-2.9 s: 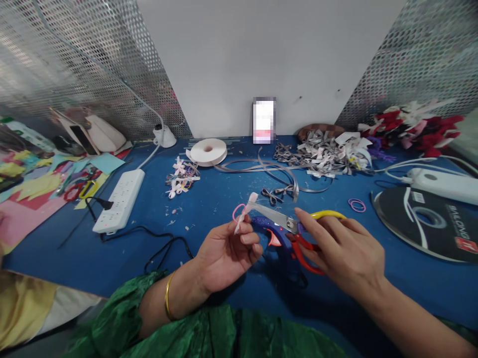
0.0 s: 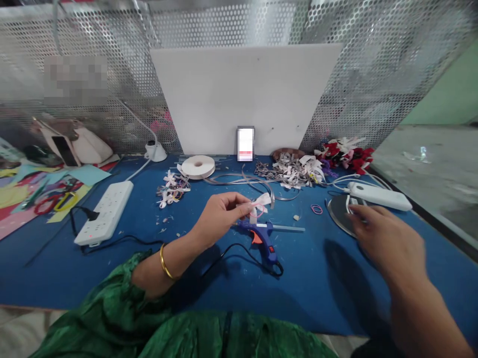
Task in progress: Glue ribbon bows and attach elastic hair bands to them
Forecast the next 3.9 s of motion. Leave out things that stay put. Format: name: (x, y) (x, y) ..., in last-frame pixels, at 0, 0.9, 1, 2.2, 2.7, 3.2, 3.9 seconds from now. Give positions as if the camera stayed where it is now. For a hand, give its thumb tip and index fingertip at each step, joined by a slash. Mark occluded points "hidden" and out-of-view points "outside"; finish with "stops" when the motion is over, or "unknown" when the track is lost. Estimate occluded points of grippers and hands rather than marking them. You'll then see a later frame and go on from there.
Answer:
pale ribbon bow with pink elastic band: (258, 206) (263, 215) (267, 221) (269, 229) stops
small pale decorative charm: (296, 217) (285, 207) (275, 215) (274, 225) hidden hidden hidden
left hand: (257, 207)/(257, 210) (260, 214)/(262, 216) (263, 220)/(267, 222) (265, 227)/(268, 232) stops
right hand: (351, 213)/(348, 209) (288, 209)/(288, 207) (282, 219)/(277, 216) (278, 229)/(280, 224) (277, 231)/(276, 230) stops

